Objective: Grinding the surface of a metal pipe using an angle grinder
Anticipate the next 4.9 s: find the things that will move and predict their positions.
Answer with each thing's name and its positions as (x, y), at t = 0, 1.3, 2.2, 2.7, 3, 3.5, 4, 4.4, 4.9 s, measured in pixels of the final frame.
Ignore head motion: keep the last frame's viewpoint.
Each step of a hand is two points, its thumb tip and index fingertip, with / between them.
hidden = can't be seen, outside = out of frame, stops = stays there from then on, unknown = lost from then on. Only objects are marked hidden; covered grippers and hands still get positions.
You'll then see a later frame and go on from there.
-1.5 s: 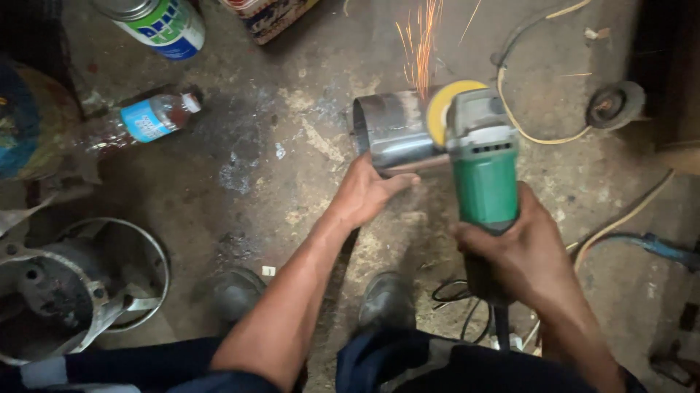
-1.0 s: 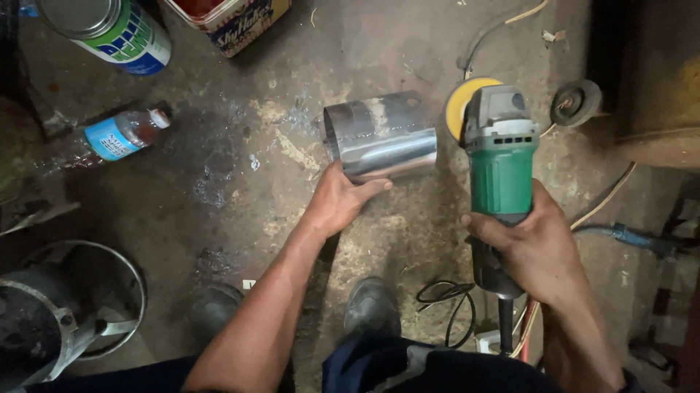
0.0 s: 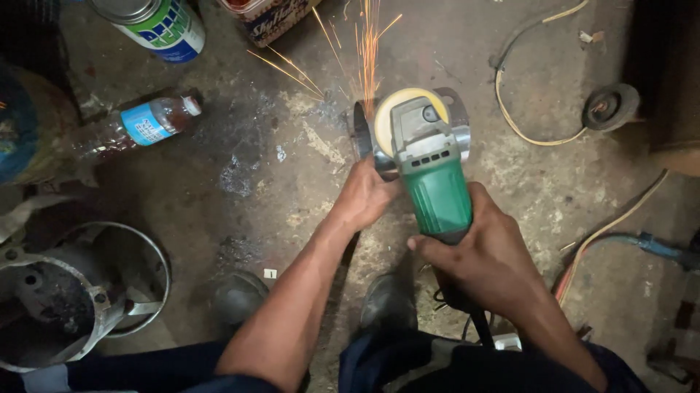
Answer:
green angle grinder with yellow disc: (436, 191) (511, 179) (456, 190) (576, 185) (544, 188) (523, 188) (448, 200) (490, 191) (550, 185)
short steel pipe section: (400, 135) (414, 133) (400, 136) (426, 129) (422, 135) (421, 133) (405, 137) (414, 138) (424, 133)
right hand: (417, 247)/(435, 203) (482, 227)/(499, 199) (438, 244)/(461, 202) (533, 228)/(555, 208) (510, 232)/(532, 212) (490, 234)/(513, 209) (422, 250)/(450, 212) (461, 240)/(487, 208) (513, 233)/(536, 209)

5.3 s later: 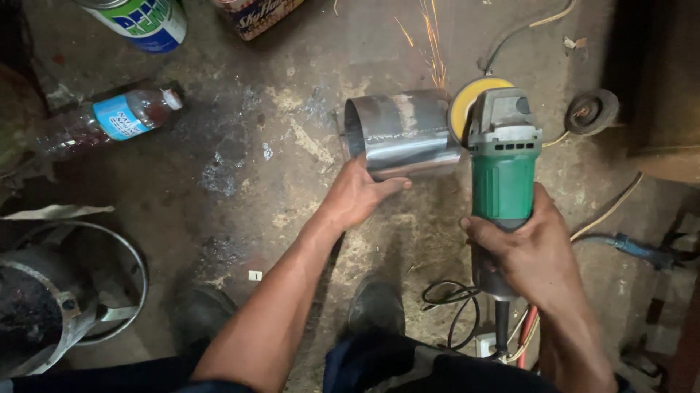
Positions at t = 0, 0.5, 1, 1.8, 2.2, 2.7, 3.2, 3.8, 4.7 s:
green angle grinder with yellow disc: (503, 181) (438, 190) (478, 186) (508, 185) (468, 184) (427, 195) (522, 186) (505, 187) (461, 197)
short steel pipe section: (401, 132) (383, 136) (400, 136) (404, 133) (394, 136) (385, 138) (401, 135) (396, 135) (390, 141)
left hand: (407, 190)/(397, 157) (401, 187)/(401, 158) (405, 187)/(401, 162) (404, 188)/(398, 162) (401, 189)/(398, 153) (390, 188)/(393, 160) (401, 188)/(398, 158) stops
right hand: (470, 227)/(493, 202) (417, 244)/(442, 196) (454, 234)/(476, 207) (475, 230)/(496, 206) (440, 232)/(467, 198) (408, 246)/(429, 205) (489, 230)/(513, 205) (474, 234)/(497, 211) (437, 245)/(459, 206)

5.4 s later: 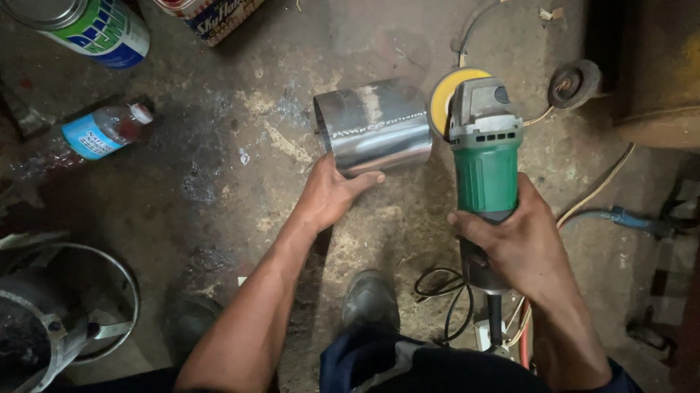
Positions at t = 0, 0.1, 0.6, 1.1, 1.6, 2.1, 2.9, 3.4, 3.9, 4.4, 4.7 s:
green angle grinder with yellow disc: (487, 174) (485, 173) (483, 172) (490, 173) (485, 175) (490, 175) (478, 200) (476, 198) (478, 203) (471, 222) (477, 216)
left hand: (380, 184)/(366, 149) (381, 183)/(367, 149) (379, 183)/(372, 151) (380, 183)/(370, 153) (379, 183)/(371, 151) (380, 185)/(370, 153) (378, 175)/(372, 154) (382, 178)/(374, 154) (382, 175)/(375, 155) (372, 166)/(366, 149) (369, 166)/(367, 146)
right hand: (455, 223)/(477, 192) (455, 223)/(476, 190) (453, 224)/(474, 194) (456, 221)/(481, 193) (456, 224)/(477, 198) (457, 221)/(482, 196) (447, 239)/(465, 209) (428, 238)/(467, 212) (429, 238)/(468, 217) (440, 261)/(458, 235) (445, 256)/(465, 230)

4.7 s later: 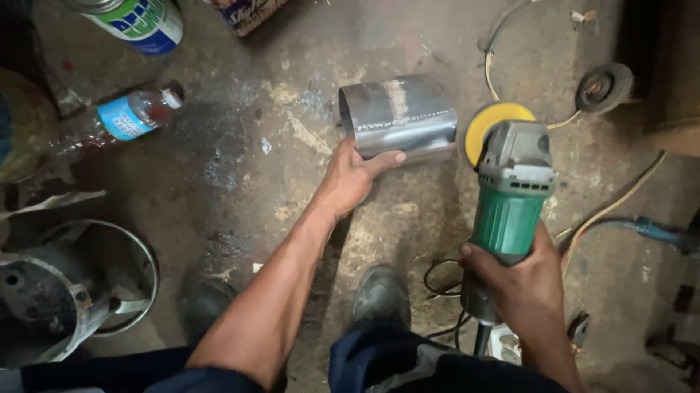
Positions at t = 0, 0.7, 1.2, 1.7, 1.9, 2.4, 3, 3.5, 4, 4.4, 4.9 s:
green angle grinder with yellow disc: (507, 216) (511, 184) (462, 198) (444, 197) (436, 198) (432, 198) (542, 192) (522, 181) (484, 188) (440, 194) (501, 185)
short steel pipe section: (397, 118) (403, 123) (396, 125) (388, 123) (386, 123) (392, 123) (409, 124) (404, 122) (397, 125) (383, 125) (400, 121)
left hand: (398, 160)/(396, 139) (409, 175)/(400, 148) (409, 180)/(400, 144) (398, 181)/(402, 142) (400, 177)/(403, 139) (393, 179)/(400, 143) (411, 175)/(411, 149) (408, 173)/(405, 146) (408, 174)/(401, 146) (405, 178)/(397, 140) (408, 174)/(398, 140)
right hand: (471, 255)/(493, 230) (477, 226)/(507, 203) (432, 243)/(468, 200) (418, 245)/(454, 210) (413, 244)/(446, 204) (414, 248)/(440, 205) (508, 241)/(530, 213) (488, 227)/(510, 205) (461, 237)/(481, 204) (421, 248)/(446, 204) (476, 235)/(498, 205)

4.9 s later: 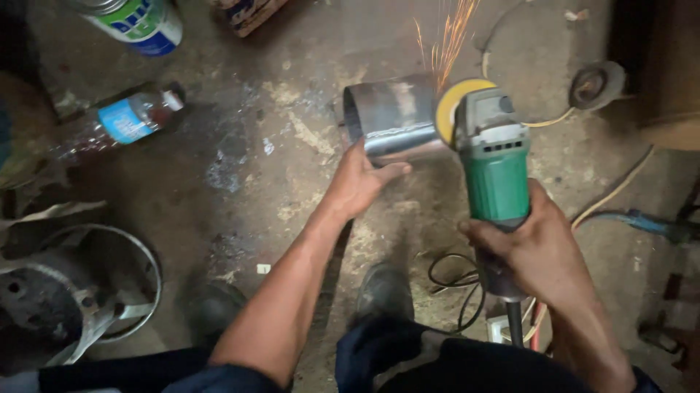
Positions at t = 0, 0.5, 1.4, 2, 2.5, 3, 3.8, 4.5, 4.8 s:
green angle grinder with yellow disc: (497, 181) (531, 173) (443, 181) (499, 170) (523, 171) (466, 180) (463, 182) (508, 177) (471, 182)
right hand: (473, 231)/(494, 201) (500, 222)/(520, 194) (428, 234)/(445, 194) (471, 217)/(497, 183) (490, 221)/(514, 191) (448, 229)/(468, 198) (443, 233)/(459, 195) (476, 224)/(498, 197) (448, 229)/(469, 200)

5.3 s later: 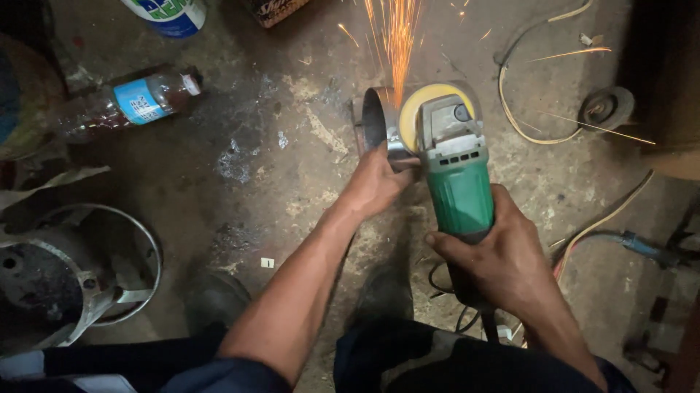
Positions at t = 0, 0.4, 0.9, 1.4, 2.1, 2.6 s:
green angle grinder with yellow disc: (460, 193) (490, 188) (479, 187) (478, 185) (544, 197) (513, 215)
short steel pipe section: (406, 126) (413, 126) (412, 128) (410, 127) (416, 123) (417, 112)
left hand: (414, 176)/(417, 148) (423, 179)/(412, 142) (419, 178)/(413, 148) (419, 180)/(410, 146) (415, 178)/(404, 149) (409, 169)/(388, 141)
right hand: (438, 243)/(460, 203) (467, 236)/(490, 203) (457, 235)/(478, 207) (455, 235)/(478, 206) (511, 233)/(527, 219) (485, 244)/(489, 235)

